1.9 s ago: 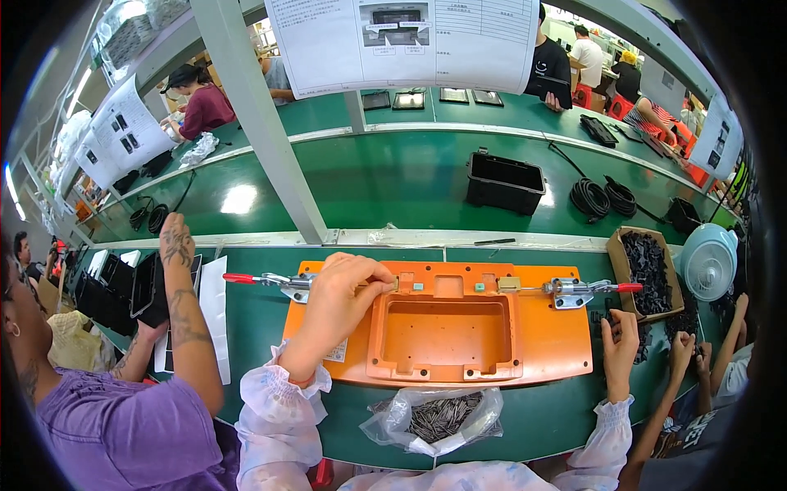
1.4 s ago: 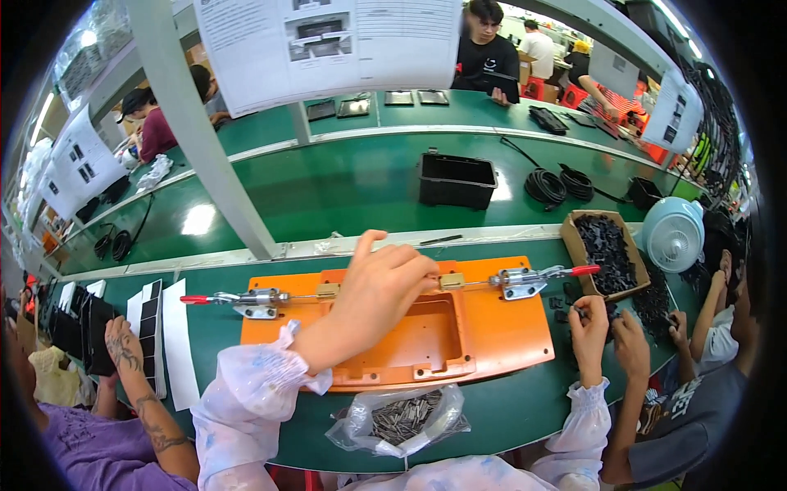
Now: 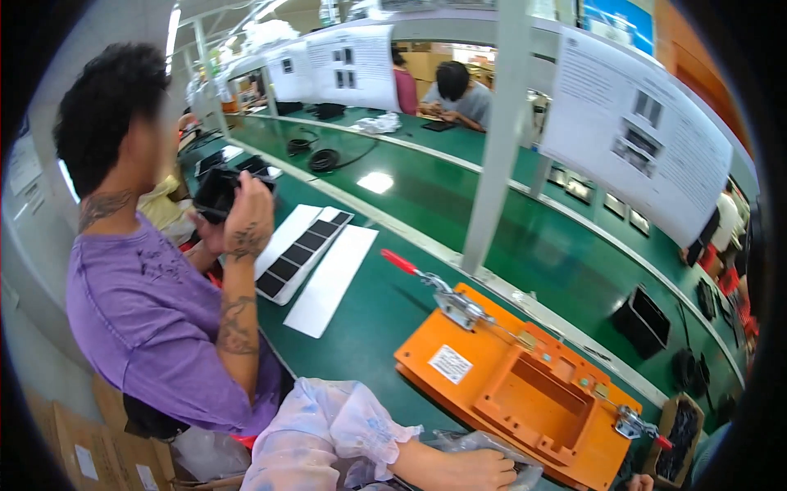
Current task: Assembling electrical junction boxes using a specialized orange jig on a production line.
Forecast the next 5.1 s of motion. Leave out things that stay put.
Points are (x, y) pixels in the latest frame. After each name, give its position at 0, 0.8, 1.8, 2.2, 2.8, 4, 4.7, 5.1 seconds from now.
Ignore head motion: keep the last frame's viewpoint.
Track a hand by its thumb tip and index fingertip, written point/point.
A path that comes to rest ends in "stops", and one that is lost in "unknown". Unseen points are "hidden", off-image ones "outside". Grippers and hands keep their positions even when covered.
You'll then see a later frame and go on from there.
small black plastic latch: hidden hidden hidden hidden (623, 476) (624, 471) (631, 456) (631, 462)
left hand: outside/(501, 486) (502, 488)/(511, 476) (494, 490)/(498, 482) (480, 490)/(490, 481) (475, 482)/(488, 475) (481, 483)/(494, 475) (524, 442)/(541, 436) (525, 218)/(519, 208)
right hand: (637, 477)/(636, 478) (647, 471)/(652, 460) (639, 469)/(631, 464) (636, 472)/(631, 468) (631, 474)/(629, 469) (636, 469)/(629, 469) (637, 461)/(640, 449) (631, 468)/(639, 453)

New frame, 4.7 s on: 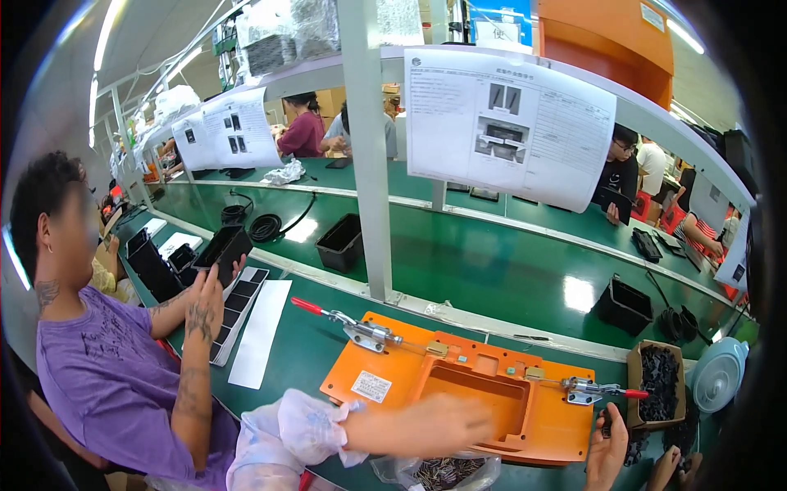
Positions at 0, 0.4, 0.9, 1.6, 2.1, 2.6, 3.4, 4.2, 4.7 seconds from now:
black plastic junction box: (341, 242) (341, 242) (351, 236) (541, 308) (502, 390) (484, 394) (476, 397) (474, 396) (480, 397)
small black plastic latch: (605, 416) (607, 423) (602, 428) (601, 424) (602, 419) (606, 420) (457, 344) (478, 336) (458, 348)
left hand: (465, 440)/(479, 431) (425, 232)/(419, 223) (355, 237)/(348, 237) (463, 329)/(481, 317) (455, 431)/(482, 411) (443, 435)/(482, 408) (461, 446)/(477, 414) (462, 450)/(478, 414) (448, 398)/(452, 370)
right hand: (614, 419)/(613, 407) (608, 428)/(612, 411) (602, 433)/(604, 418) (604, 424)/(606, 413) (605, 420)/(607, 409) (610, 420)/(612, 406) (455, 347)/(455, 340) (480, 321)/(472, 323) (460, 345)/(453, 340)

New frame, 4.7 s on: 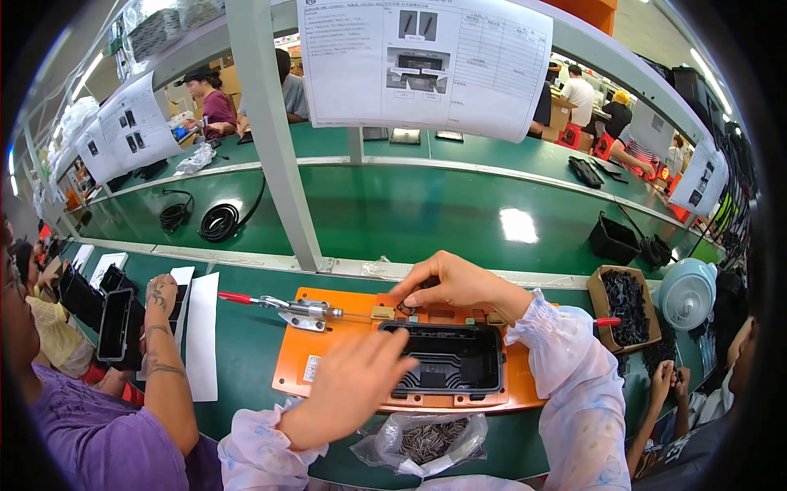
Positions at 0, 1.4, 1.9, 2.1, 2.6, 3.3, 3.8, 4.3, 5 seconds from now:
toggle clamp with red handle: (607, 322) (607, 322) (607, 322) (607, 322) (607, 322) (585, 325) (594, 330) (594, 334) (526, 318)
small black plastic latch: hidden (484, 293) (477, 312) stops
left hand: (409, 366)/(404, 335) (381, 335)/(400, 319) (381, 337)/(402, 320) (386, 333)/(405, 314) (450, 344)/(474, 325) (447, 345)/(458, 323) (458, 346)/(474, 322) (460, 348)/(473, 329) (466, 349)/(479, 327)
right hand: (406, 303)/(398, 299) (483, 301)/(467, 285) (473, 316)/(463, 306) (472, 314)/(461, 304) (497, 302)/(484, 283) (604, 327)/(610, 318) (611, 323)/(611, 311) (617, 321)/(609, 312) (521, 319)/(523, 306)

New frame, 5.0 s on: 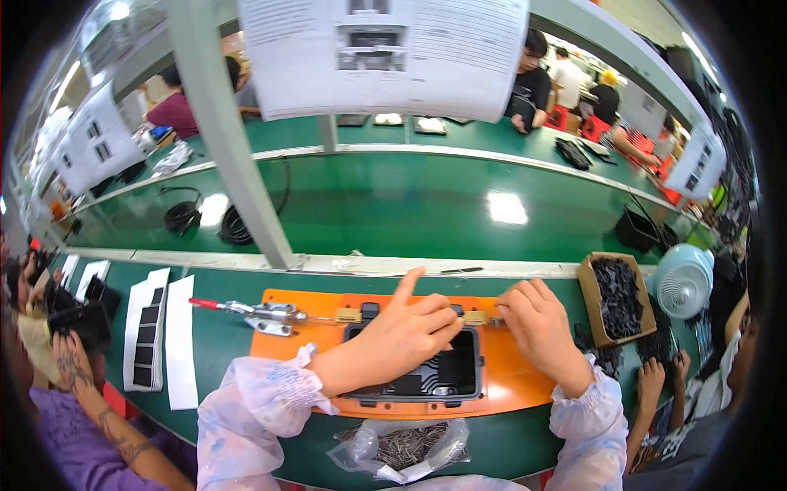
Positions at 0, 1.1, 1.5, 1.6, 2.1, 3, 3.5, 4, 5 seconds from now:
black plastic junction box: (416, 363) (408, 366) (403, 362) (399, 363) (399, 361) (399, 361) (398, 357) (413, 346) (439, 198)
toggle clamp with red handle: (204, 303) (207, 279) (298, 301) (297, 301) (268, 307) (203, 302) stops
toggle clamp with red handle: (514, 307) (598, 313) stops
small black plastic latch: (370, 309) (370, 309) (370, 309) (370, 309) (370, 309) (370, 309) (370, 309) (365, 282) hidden
small black plastic latch: (455, 311) (455, 311) (455, 311) (455, 311) (455, 311) (455, 311) (455, 311) (469, 286) hidden
left hand: (443, 349)/(457, 325) (176, 270)/(189, 256) (299, 296)/(297, 281) (310, 305)/(306, 288) (258, 291)/(267, 260) (266, 354)/(268, 343) (386, 457)/(395, 448) (396, 453)/(400, 446) (409, 451)/(410, 443)
right hand: (502, 316)/(504, 302) (388, 342)/(372, 316) (387, 342)/(372, 317) (385, 343)/(370, 318) (484, 282)/(479, 253) (519, 327)/(526, 309) (408, 408)/(418, 391) (437, 400)/(436, 385) (454, 205)/(459, 189)

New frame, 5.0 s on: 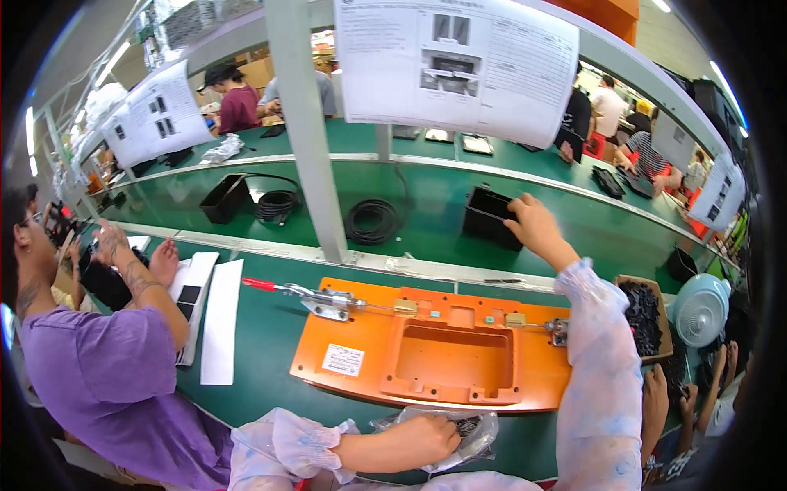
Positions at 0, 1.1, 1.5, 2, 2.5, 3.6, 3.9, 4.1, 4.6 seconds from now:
black plastic junction box: (494, 217) (523, 228) (522, 227) (532, 228) (554, 235) stops
left hand: (439, 449)/(441, 442) (417, 385)/(431, 374) (370, 284)/(367, 282) (402, 311)/(407, 310) (444, 319)/(460, 309) (500, 331)/(520, 324) (483, 340)/(509, 323) (479, 367)/(505, 354) (432, 448)/(447, 433)
right hand: (507, 225)/(512, 212) (570, 314)/(573, 305) (533, 236)/(531, 230) (551, 246)/(554, 221) (614, 316)/(618, 304) (584, 375)/(591, 367) (581, 369)/(584, 360) (581, 367)/(583, 359) (573, 371)/(586, 366)

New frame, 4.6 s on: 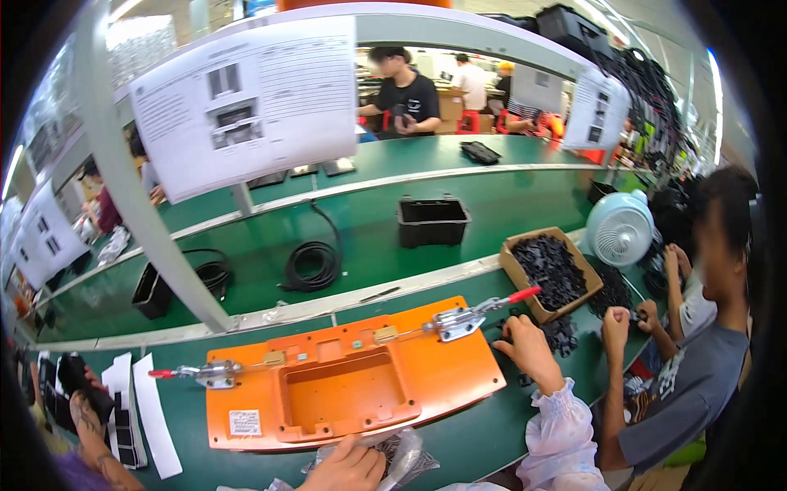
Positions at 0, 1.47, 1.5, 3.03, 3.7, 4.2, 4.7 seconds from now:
black plastic junction box: (153, 291) (153, 291) (153, 291) (204, 254) (330, 352) (341, 385) (349, 387)
small black plastic latch: hidden (536, 341) (520, 346) (430, 328) (449, 307) (370, 311) (302, 345)
left hand: (371, 474)/(379, 456) (385, 467)/(389, 458) (384, 467)/(390, 458) (206, 270)/(203, 268) (292, 409)/(298, 388) (319, 435)/(320, 411) (305, 408)/(296, 378)
right hand: (497, 346)/(509, 335) (527, 345)/(523, 334) (518, 345)/(514, 334) (439, 333)/(422, 319) (455, 305)/(443, 294) (376, 310)/(369, 298) (304, 347)/(302, 339)

